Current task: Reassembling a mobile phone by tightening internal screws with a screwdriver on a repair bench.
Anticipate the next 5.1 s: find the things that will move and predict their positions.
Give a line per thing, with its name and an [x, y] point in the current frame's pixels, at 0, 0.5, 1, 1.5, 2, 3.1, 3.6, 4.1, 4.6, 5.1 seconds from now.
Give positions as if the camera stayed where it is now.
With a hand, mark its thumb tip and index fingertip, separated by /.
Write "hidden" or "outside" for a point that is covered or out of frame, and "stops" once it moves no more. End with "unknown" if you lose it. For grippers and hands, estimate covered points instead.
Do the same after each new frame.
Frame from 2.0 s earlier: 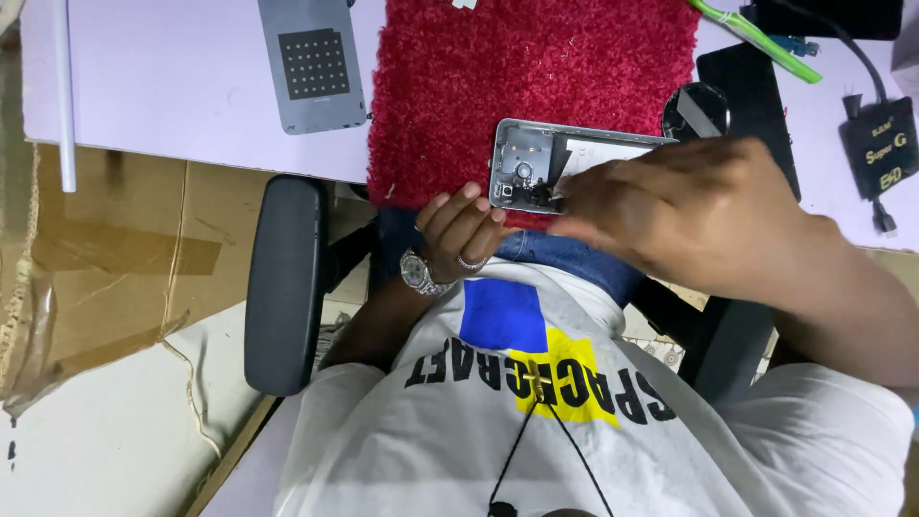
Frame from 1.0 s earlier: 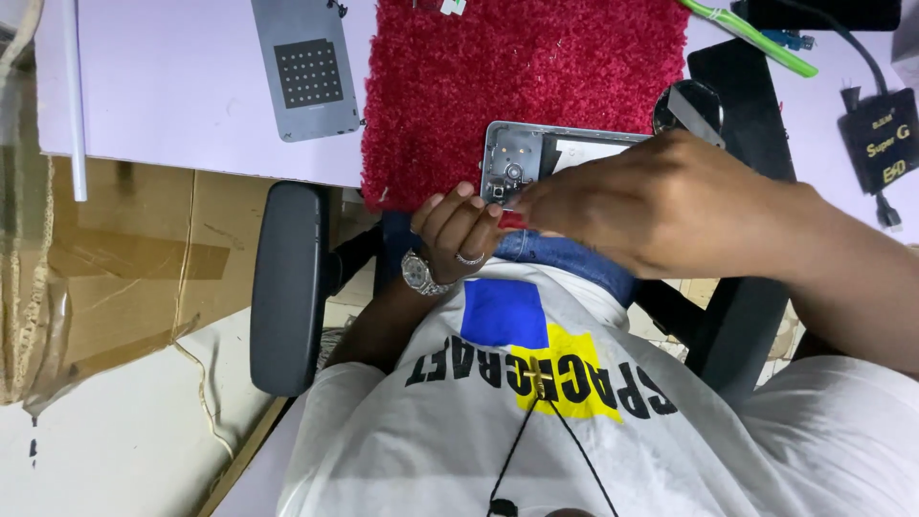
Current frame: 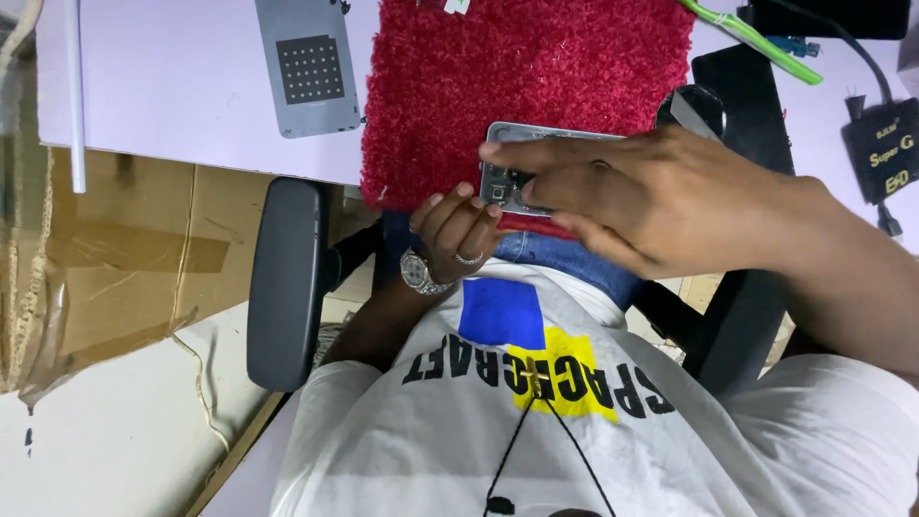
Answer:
green-handled screwdriver: [520, 181] [547, 193] outside outside outside [550, 101] [545, 101] [545, 102] [550, 107] [540, 196]
right hand: [563, 223]/[528, 196] [535, 238]/[567, 198] outside outside outside [523, 121]/[587, 40] [521, 124]/[580, 41] [521, 128]/[582, 46] [524, 136]/[590, 58] [532, 219]/[578, 192]

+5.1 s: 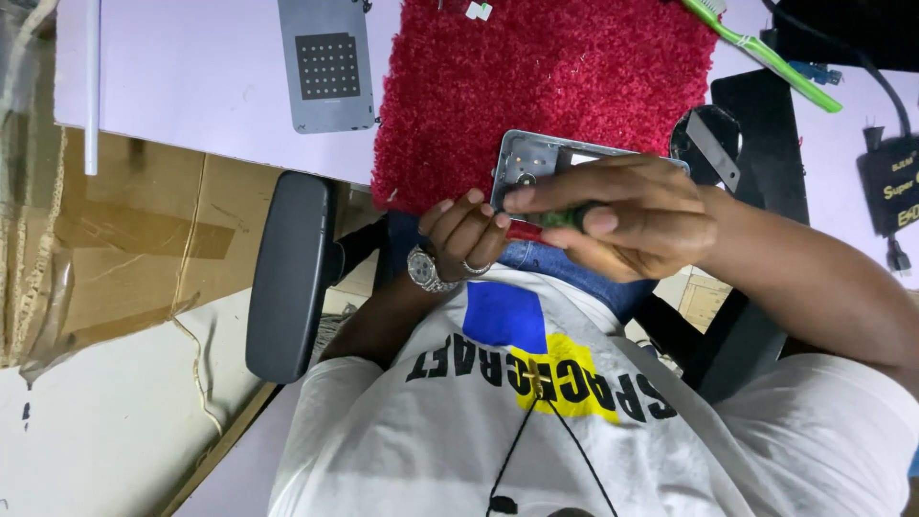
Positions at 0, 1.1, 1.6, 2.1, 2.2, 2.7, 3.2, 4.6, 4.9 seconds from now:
green-handled screwdriver: [554, 218] [530, 211] [533, 208] [536, 205] [544, 198] [542, 194] [683, 5] outside [662, 22]
left hand: [495, 213]/[501, 220] [487, 213]/[499, 207] [498, 203]/[497, 209] [484, 206]/[501, 208] [494, 211]/[502, 209] [483, 209]/[502, 208] [525, 215]/[501, 212] [530, 234]/[497, 219] [531, 238]/[495, 219]
right hand: [544, 239]/[594, 220] [526, 237]/[501, 187] [523, 250]/[496, 218] [529, 235]/[522, 181] [524, 245]/[512, 178] [526, 226]/[513, 163] outside outside [646, 25]/outside

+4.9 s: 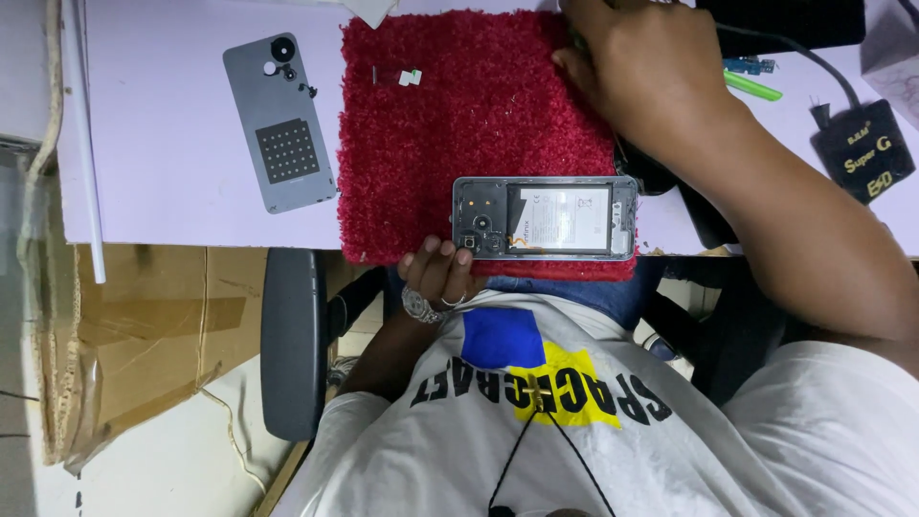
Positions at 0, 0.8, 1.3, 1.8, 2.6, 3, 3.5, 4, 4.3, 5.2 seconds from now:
smartphone with open back and exposed battery: [544, 218] [544, 221] [528, 195] [492, 184] [485, 184] [470, 185] stops
green-handled screwdriver: [582, 49] [594, 87] stops
left hand: [505, 266]/[462, 257] [492, 286]/[461, 276] [493, 303]/[457, 281] [476, 226]/[437, 170] [439, 229]/[424, 171] [402, 254]/[404, 173] [404, 252]/[411, 171] [405, 258]/[416, 178] [401, 257]/[417, 178] [405, 250]/[411, 175]
right hand: [569, 53]/[579, 5] [571, 240]/[536, 199] [569, 229]/[555, 182] [533, 228]/[543, 146] [538, 234]/[540, 167] [588, 290]/[560, 229] [564, 309]/[537, 277] [560, 314]/[538, 280] stops

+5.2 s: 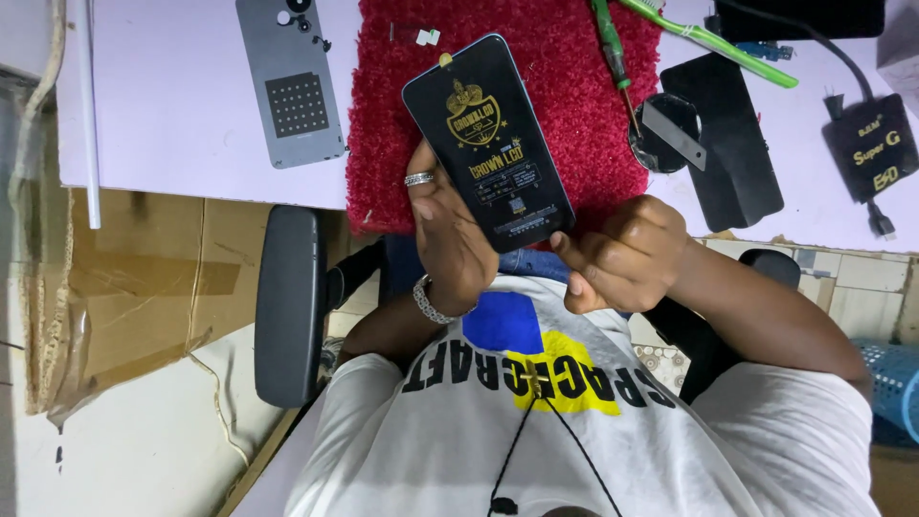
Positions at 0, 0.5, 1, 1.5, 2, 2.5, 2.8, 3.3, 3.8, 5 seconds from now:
smartphone with open back and exposed battery: [488, 144] [474, 193] [494, 254] [499, 205] [478, 194] [481, 188] stops
green-handled screwdriver: [615, 60] [615, 60] [615, 60] [615, 60] [615, 60] [615, 60] [616, 9] outside outside outside
left hand: [416, 203]/[426, 128] [474, 226]/[414, 172] [409, 293]/[368, 277] [488, 232]/[501, 226] [466, 214]/[472, 219] [522, 256]/[502, 211] [543, 235]/[534, 197] [521, 202]/[532, 190] stops
right hand: [573, 275]/[555, 243] [527, 258]/[545, 168] [537, 243]/[528, 243] [525, 213]/[507, 199] [489, 238]/[501, 199] [559, 128]/[585, 99] [609, 42]/outside outside [555, 15]/outside [566, 13]/outside

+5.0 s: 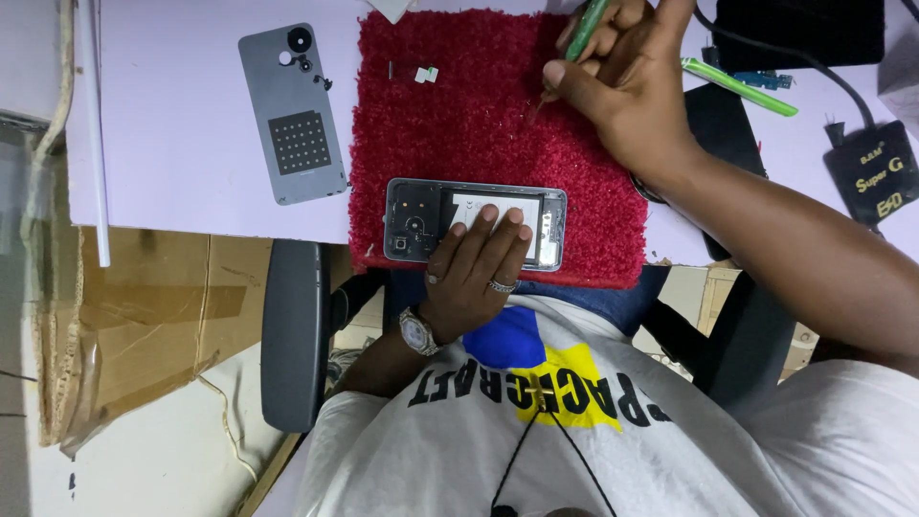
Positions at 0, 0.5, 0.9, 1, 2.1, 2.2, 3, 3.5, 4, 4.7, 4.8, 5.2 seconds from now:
green-handled screwdriver: [576, 46] [628, 26] hidden hidden [603, 34] [601, 37] [601, 40] [619, 100] [629, 127] [629, 132] [630, 134] [645, 145]
left hand: [515, 242]/[525, 232] [531, 256]/[524, 235] [574, 303]/[532, 232] [614, 268]/[581, 208] [472, 185]/[457, 147] [513, 220]/[499, 188] [523, 227]/[512, 201] [526, 216]/[505, 185] [529, 206]/[527, 203] [531, 208]/[524, 201] [531, 207]/[524, 200] [551, 242]/[516, 203]
right hand: [554, 64]/outside [614, 20]/[640, 13] unknown

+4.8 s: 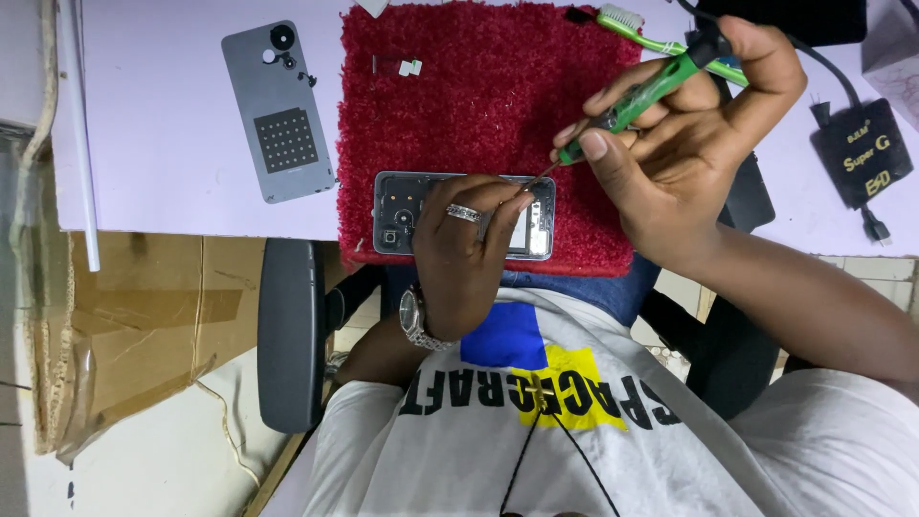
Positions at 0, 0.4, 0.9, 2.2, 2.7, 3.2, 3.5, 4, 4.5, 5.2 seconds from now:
green-handled screwdriver: [619, 115] [635, 125] [616, 137] [591, 155] [594, 137] [586, 153] [589, 140] [565, 125] [568, 30] [565, 37]
left hand: [524, 195]/[516, 188] [545, 230]/[508, 191] [572, 287]/[538, 232] [533, 240]/[541, 234] stops
right hand: [587, 124]/[716, 44] [599, 138]/[734, 73] [593, 144]/[685, 104] [564, 189]/[578, 133] [568, 182]/[589, 115] [566, 197]/[571, 145] [571, 189]/[566, 119] [564, 164]/[543, 56] [546, 43]/outside [542, 59]/outside

